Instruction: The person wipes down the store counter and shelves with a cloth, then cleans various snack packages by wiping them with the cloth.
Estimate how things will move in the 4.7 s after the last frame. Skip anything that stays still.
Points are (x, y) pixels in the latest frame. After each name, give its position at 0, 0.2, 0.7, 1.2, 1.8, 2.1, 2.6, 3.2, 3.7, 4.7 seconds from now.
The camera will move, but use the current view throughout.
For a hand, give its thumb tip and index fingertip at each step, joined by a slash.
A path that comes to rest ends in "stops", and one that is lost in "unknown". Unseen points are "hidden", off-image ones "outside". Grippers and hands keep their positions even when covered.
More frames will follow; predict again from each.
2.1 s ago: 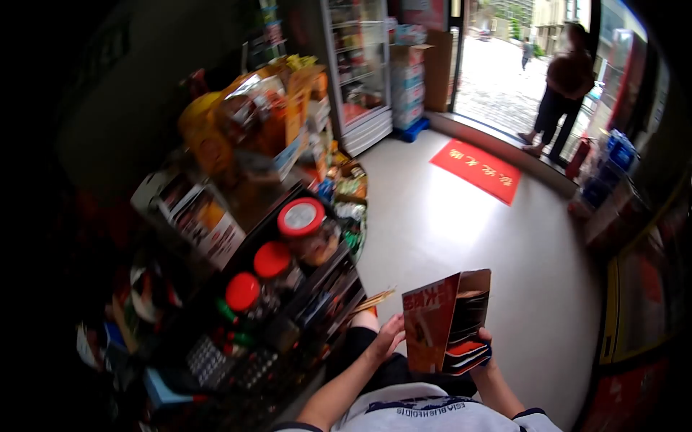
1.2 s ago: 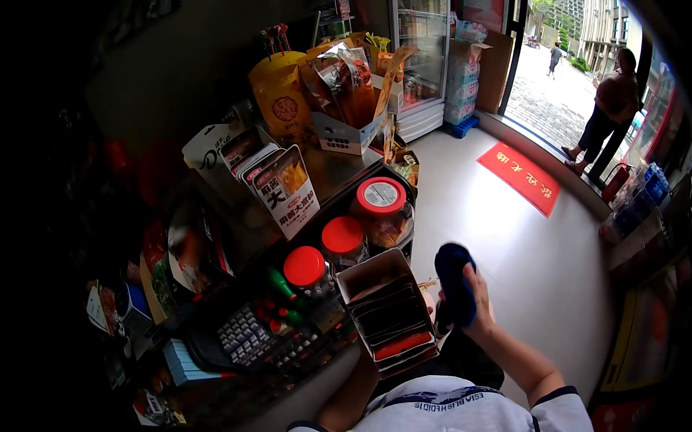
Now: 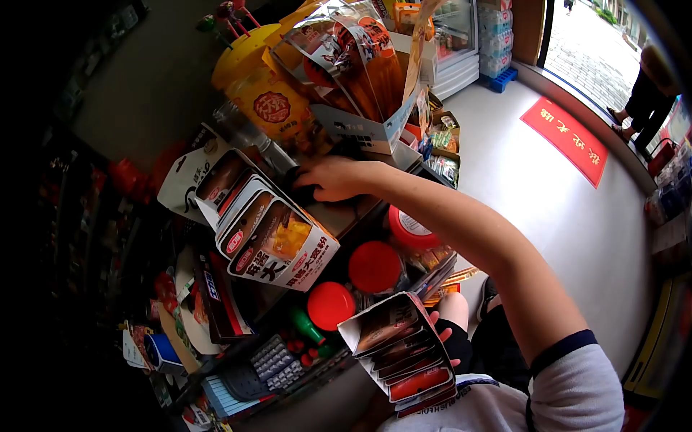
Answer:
red display box of snack packets: (399, 355) (402, 356) (404, 370) (406, 384) (389, 395) (383, 394) (368, 392) (367, 393) (370, 395) (375, 400)
blue cloth: (322, 176) (330, 196) (377, 227) (523, 191) (305, 254) (266, 321) (266, 321) (300, 213) (276, 198) (309, 309)
white display box of snack packets: (268, 225) (268, 225) (268, 225) (268, 225) (268, 225) (268, 220) (230, 258) stops
right hand: (315, 194)/(294, 188) (338, 202)/(313, 206) (394, 197)/(377, 212) (506, 149)/(498, 146) (336, 219)/(301, 178) (284, 291)/(304, 201) (259, 313)/(258, 247) (323, 206)/(314, 185) (289, 199)/(282, 184) (335, 278)/(320, 271)

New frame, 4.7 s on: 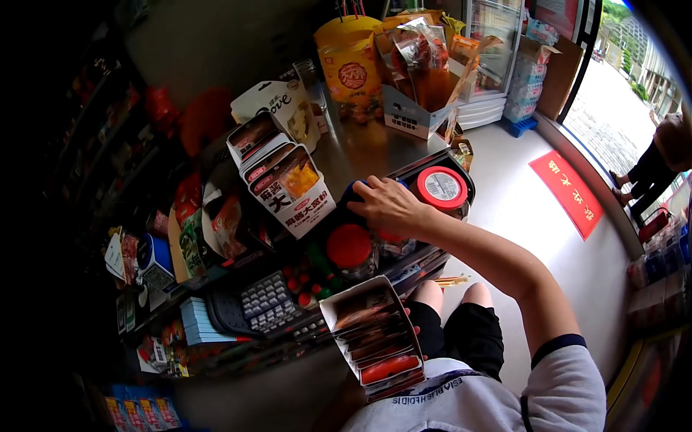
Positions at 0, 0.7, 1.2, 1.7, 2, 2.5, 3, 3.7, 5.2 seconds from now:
red display box of snack packets: (373, 337) (379, 336) (382, 336) (384, 338) (384, 340) (393, 340) (393, 335) (397, 330) (404, 166)
blue cloth: (362, 205) (448, 195) (480, 172) (481, 166) (479, 177) (489, 202) (482, 263) (449, 286) (500, 175)
right hand: (366, 214)/(355, 205) (418, 188)/(402, 178) (457, 162)/(443, 155) (471, 160)/(458, 148) (467, 166)/(450, 153) (483, 191)/(468, 174) (470, 247)/(465, 241) (440, 278)/(434, 260) (436, 221)/(471, 163)

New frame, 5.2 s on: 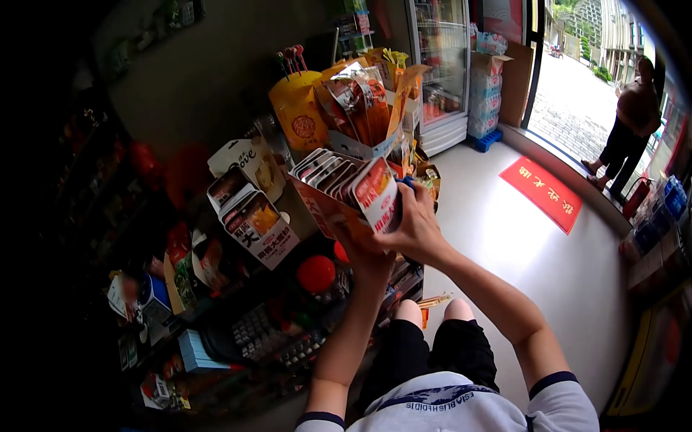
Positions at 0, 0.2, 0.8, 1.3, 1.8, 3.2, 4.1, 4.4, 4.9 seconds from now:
red display box of snack packets: (344, 197) (334, 179) (316, 179) (319, 174) (324, 168) (342, 165) (342, 165) (347, 166) (334, 161)
blue cloth: (407, 186) (393, 165) (382, 218) (377, 212) (376, 214) (325, 222) (489, 322) (499, 324) (489, 321)
white display box of snack packets: (253, 219) (253, 219) (253, 219) (252, 214) (254, 216) (275, 195) (296, 184) stops
left hand: (330, 226)/(363, 201) (332, 205)/(361, 190) (351, 235)/(359, 226) (265, 223)/(228, 209) (265, 228)/(220, 225) (300, 233)/(289, 226) (310, 212)/(282, 207) (385, 223)/(388, 205) (370, 207)/(368, 185)
right hand: (374, 237)/(400, 183) (364, 207)/(387, 158) (351, 211)/(372, 166) (344, 205)/(369, 157) (345, 199)/(371, 155) (320, 225)/(320, 183) (496, 310)/(494, 299) (505, 313)/(503, 305) (496, 311)/(492, 304)

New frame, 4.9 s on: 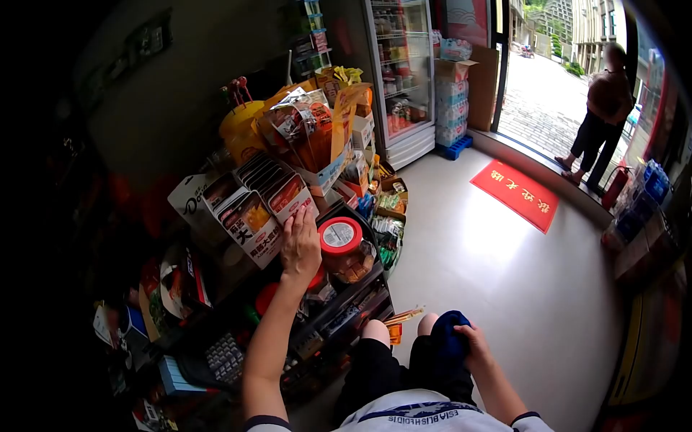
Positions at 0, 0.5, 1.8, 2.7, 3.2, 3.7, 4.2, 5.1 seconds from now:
blue cloth: (450, 338) (446, 342) (395, 219) (396, 193) (449, 246) (448, 313) (405, 329) (286, 256)
light blue box of snack pouches: (308, 138) (310, 133) (320, 135) (357, 148) (416, 182) (411, 240) (351, 264) (262, 272)
left hand: (317, 233)/(311, 212) (335, 191)/(330, 171) (336, 177)/(328, 174) (376, 200)/(376, 200) (422, 261)/(426, 249) (392, 321)/(343, 286) (351, 339)/(319, 304) (260, 333)/(260, 311)
right hand: (456, 327)/(452, 320) (450, 330)/(447, 324) (390, 197)/(388, 195) (402, 154)/(378, 165) (474, 206)/(446, 201) (490, 270)/(450, 257) (431, 283)/(401, 264) (293, 279)/(297, 227)

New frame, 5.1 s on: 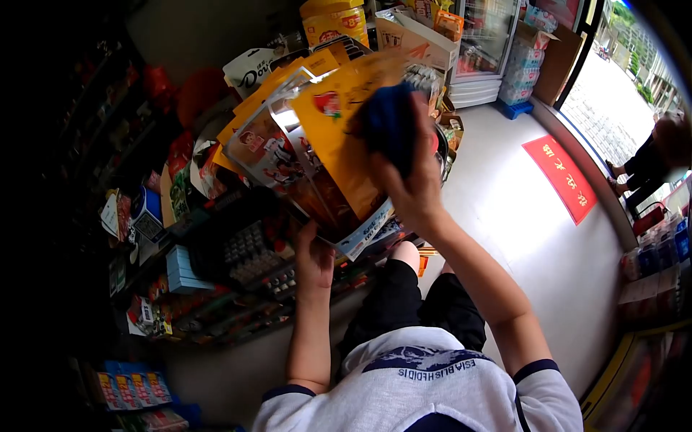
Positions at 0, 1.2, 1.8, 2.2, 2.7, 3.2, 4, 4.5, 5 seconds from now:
blue cloth: (389, 127) (350, 93) (335, 134) (360, 186) (306, 104) (317, 145) (271, 138) (248, 159) (443, 108)
light blue box of snack pouches: (322, 157) (323, 159) (320, 160) (318, 161) (321, 161) (316, 159) (337, 158) (333, 152) (318, 162)
left hand: (308, 223)/(309, 200) (305, 217)/(312, 202) (306, 216)/(307, 197) (302, 211)/(314, 196) (302, 216)/(309, 201) (316, 213)/(292, 199) (314, 213)/(294, 202) (296, 212)/(303, 203) (303, 217)/(299, 211)
right hand: (383, 158)/(418, 96) (351, 117)/(341, 83) (334, 167)/(301, 147) (377, 215)/(346, 216) (312, 118)/(285, 95) (325, 165)/(296, 141) (270, 163)/(243, 148) (290, 193)/(244, 175) (442, 104)/(440, 66)

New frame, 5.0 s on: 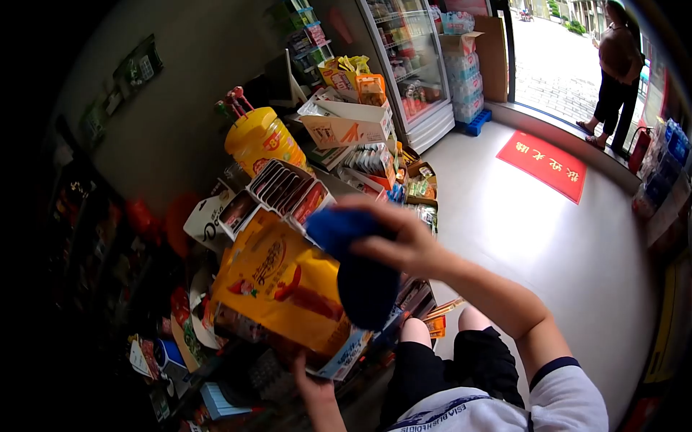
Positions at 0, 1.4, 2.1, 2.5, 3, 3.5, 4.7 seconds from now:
blue cloth: (357, 254) (315, 181) (320, 169) (333, 186) (428, 164) (398, 204) (338, 183)
light blue box of snack pouches: (294, 297) (306, 344) (336, 336) (334, 335) (331, 337) (324, 334) (322, 340)
left hand: (296, 353)/(295, 341) (294, 368)/(305, 360) (299, 367)/(310, 360) (303, 368)/(314, 361) (307, 379)/(319, 370) stops
right hand: (355, 248)/(338, 208) (322, 192)/(307, 182) (320, 178)/(308, 172) (345, 192)/(328, 191) (420, 169)/(417, 171) (404, 203)/(389, 204) (346, 182)/(324, 186)

